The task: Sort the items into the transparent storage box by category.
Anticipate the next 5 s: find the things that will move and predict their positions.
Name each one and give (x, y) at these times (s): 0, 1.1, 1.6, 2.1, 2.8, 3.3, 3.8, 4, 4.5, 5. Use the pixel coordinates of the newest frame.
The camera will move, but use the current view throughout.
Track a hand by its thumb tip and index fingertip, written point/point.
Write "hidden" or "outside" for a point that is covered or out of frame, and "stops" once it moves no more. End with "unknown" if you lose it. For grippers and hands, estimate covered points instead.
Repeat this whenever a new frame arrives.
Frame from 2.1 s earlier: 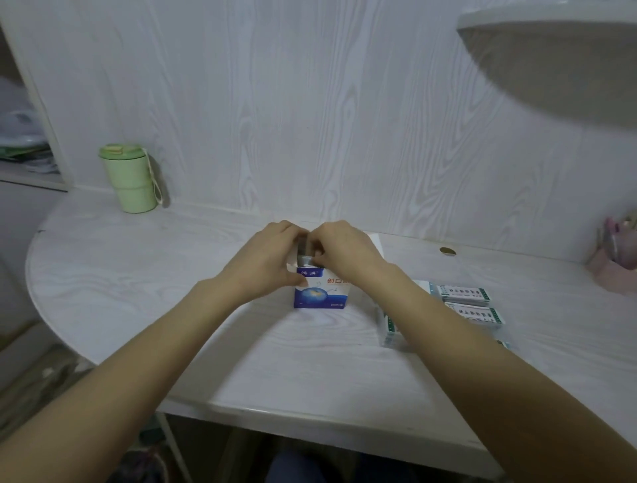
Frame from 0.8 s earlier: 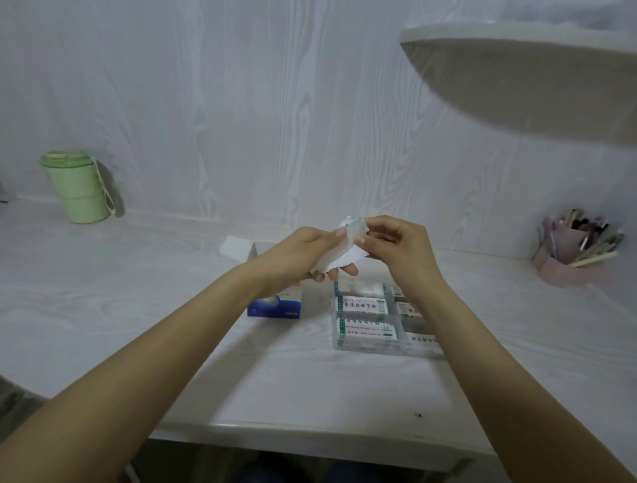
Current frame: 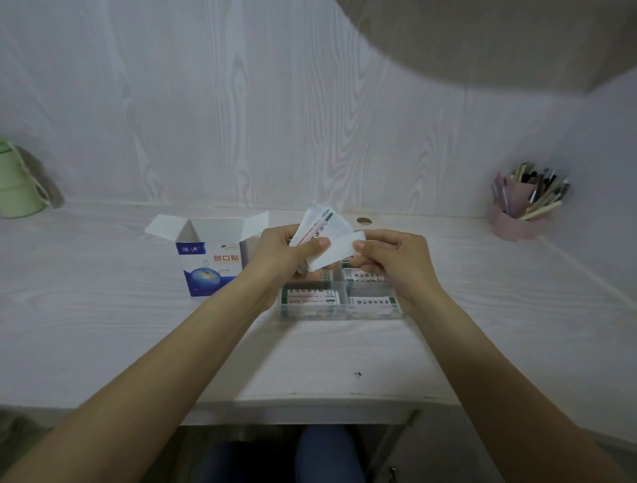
bunch of wrapped bandages: (320, 231) (273, 198) (274, 199) (304, 209) (334, 227) (337, 225) (342, 236) (344, 233) (342, 231) (333, 233)
wrapped bandage strip: (337, 251) (303, 258) (302, 256) hidden hidden hidden hidden hidden hidden hidden
wrapped bandage strip: hidden hidden hidden (324, 228) (384, 268) (368, 298) (377, 306) stops
wrapped bandage strip: hidden hidden hidden hidden hidden hidden hidden (359, 256) (360, 262) (380, 269)
left hand: (327, 239)/(323, 234) (277, 201)/(275, 188) (280, 200)/(275, 188) (312, 214)/(317, 213) (335, 229)/(333, 221) (338, 229)/(337, 223) (351, 243)/(350, 236) (346, 234)/(353, 243) (349, 243)/(347, 244) (344, 249)/(337, 237)
right hand: (357, 245)/(355, 235) (310, 252)/(313, 253) (306, 245)/(313, 250) (331, 218)/(333, 220) (389, 272)/(389, 258) (379, 291)/(372, 292) (365, 238)/(362, 234) (362, 247)/(363, 236) (366, 250)/(370, 240) (389, 257)/(394, 265)

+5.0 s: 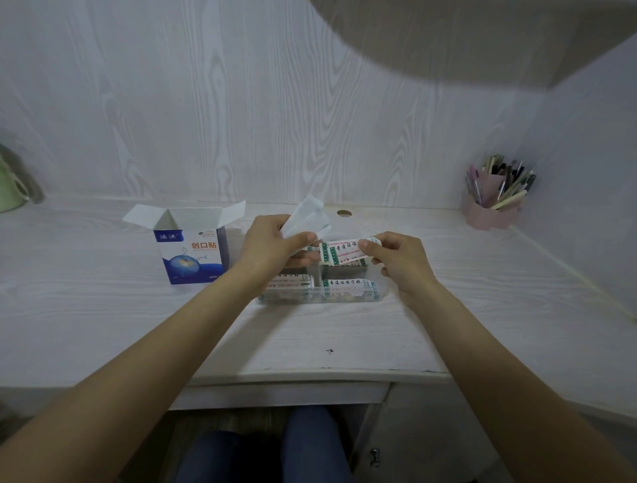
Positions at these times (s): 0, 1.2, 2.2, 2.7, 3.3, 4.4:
bunch of wrapped bandages: (306, 219) (308, 217) (325, 238) (319, 233) (329, 238) (317, 217)
wrapped bandage strip: (348, 251) (339, 283) (348, 286) stops
left hand: (315, 234)/(310, 223) (316, 230)/(313, 218) (325, 226)/(336, 243) (326, 238)/(317, 230) (327, 233)/(329, 235) (311, 221)/(312, 220)
right hand: (359, 241)/(363, 248) (344, 273)/(357, 271) (335, 239)/(337, 236) (337, 242)/(339, 229) (339, 238)/(341, 236) (350, 250)/(350, 242)

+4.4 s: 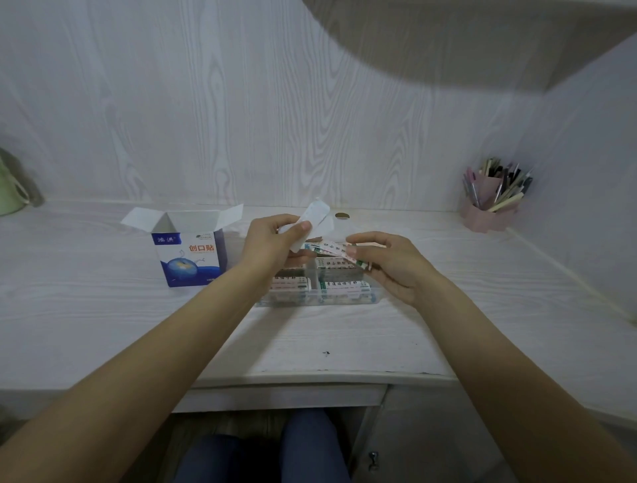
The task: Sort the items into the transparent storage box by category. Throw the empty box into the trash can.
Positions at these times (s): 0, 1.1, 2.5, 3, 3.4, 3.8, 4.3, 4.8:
bunch of wrapped bandages: (314, 220) (309, 225) (346, 283) (347, 284) (348, 283) (348, 283) (346, 284) (337, 287)
wrapped bandage strip: (343, 253) (341, 285) hidden hidden hidden hidden hidden hidden
left hand: (308, 224)/(309, 223) (307, 227)/(309, 224) (333, 275)/(338, 274) (331, 275)/(337, 276) (336, 277)/(339, 273) (335, 274)/(339, 272) (334, 272)/(336, 269) (239, 210)/(241, 195)
right hand: (346, 252)/(347, 244) (346, 273)/(338, 274) (355, 284)/(354, 282) (354, 281)/(370, 265) (358, 276)/(367, 259) (353, 278)/(372, 268) (356, 279)/(371, 274) (283, 206)/(277, 209)

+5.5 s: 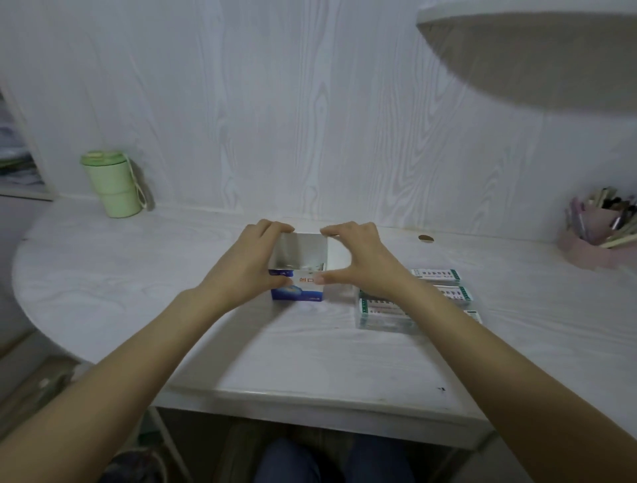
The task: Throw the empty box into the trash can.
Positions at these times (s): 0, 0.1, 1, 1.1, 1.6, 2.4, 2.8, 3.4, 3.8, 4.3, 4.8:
bunch of wrapped bandages: hidden hidden hidden hidden hidden (310, 260) (309, 239) (300, 225) (296, 222) (292, 197) (337, 224)
left hand: (291, 275)/(292, 224) (293, 283)/(291, 231) (316, 312)/(314, 296) (315, 315)/(314, 305) (309, 299)/(318, 295) (290, 273)/(309, 257) (298, 244)/(307, 240) (298, 227)/(307, 225) (297, 230)/(288, 201) (281, 190)/(272, 182) (336, 208)/(348, 213)
right hand: (312, 277)/(321, 229) (313, 285)/(321, 235) (316, 304)/(317, 256) (316, 305)/(318, 256) (320, 300)/(321, 254) (321, 296)/(318, 247) (313, 269)/(309, 219) (292, 241)/(302, 235) (294, 237)/(308, 235) (291, 207)/(289, 201) (342, 230)/(334, 230)

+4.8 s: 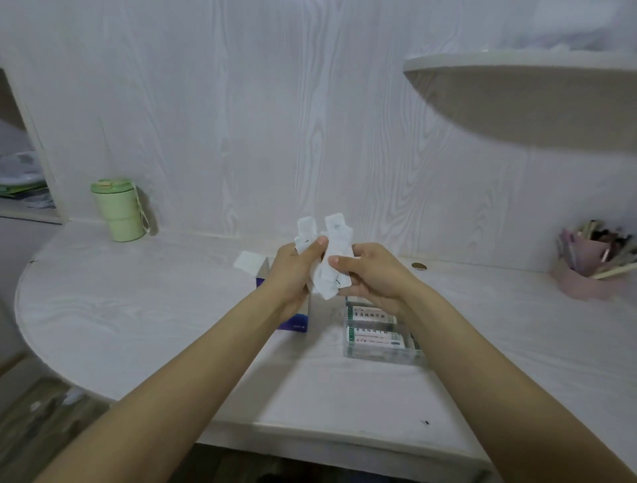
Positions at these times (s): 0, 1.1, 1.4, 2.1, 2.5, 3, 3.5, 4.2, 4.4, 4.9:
bunch of wrapped bandages: (325, 255) (370, 284) (370, 283) (381, 293) (386, 312) (409, 316) (425, 291) (401, 283) (411, 284) (404, 296)
wrapped bandage strip: hidden (419, 271) (415, 288) (434, 300) (438, 344) (450, 351) (450, 351) hidden hidden hidden
wrapped bandage strip: hidden hidden hidden hidden hidden hidden (437, 308) (442, 347) (438, 347) (448, 348)
left hand: (324, 239)/(336, 244) (402, 246)/(399, 276) (396, 270)/(389, 281) (412, 290)/(401, 296) (404, 268)/(418, 295) (418, 258)/(445, 316) (421, 294)/(430, 309) (397, 282)/(412, 293) (408, 291)/(419, 293) (409, 297)/(417, 305)
right hand: (329, 261)/(322, 260) (415, 273)/(402, 271) (410, 287)/(405, 269) (433, 294)/(430, 289) (438, 331)/(438, 335) (428, 283)/(426, 281) (439, 295)/(438, 288) (457, 336)/(448, 336) (453, 346)/(445, 343) (476, 274)/(469, 285)

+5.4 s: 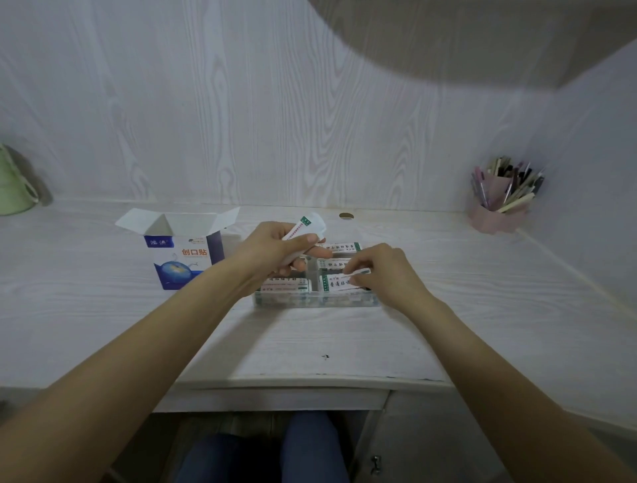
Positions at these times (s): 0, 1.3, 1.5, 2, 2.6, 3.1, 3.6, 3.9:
bunch of wrapped bandages: (304, 232) (296, 229) (300, 229) (321, 228) (308, 222) (337, 248) (348, 270) (345, 284)
wrapped bandage strip: hidden (351, 269) (344, 284) (347, 283) hidden hidden hidden hidden
wrapped bandage strip: hidden hidden hidden (322, 259) (343, 285) (347, 285) (347, 285) hidden
left hand: (316, 236)/(320, 240) (300, 229)/(305, 224) (306, 233)/(310, 226) (332, 240)/(336, 236) (298, 215)/(318, 228) (319, 247)/(339, 237) (334, 265)/(334, 261) (332, 279)/(333, 275)
right hand: (352, 278)/(344, 271) (360, 269)/(361, 261) (356, 280)/(350, 278) (332, 242)/(334, 235) (362, 274)/(357, 272) (360, 233)/(351, 243) (360, 263)/(361, 261) (360, 277)/(359, 274)

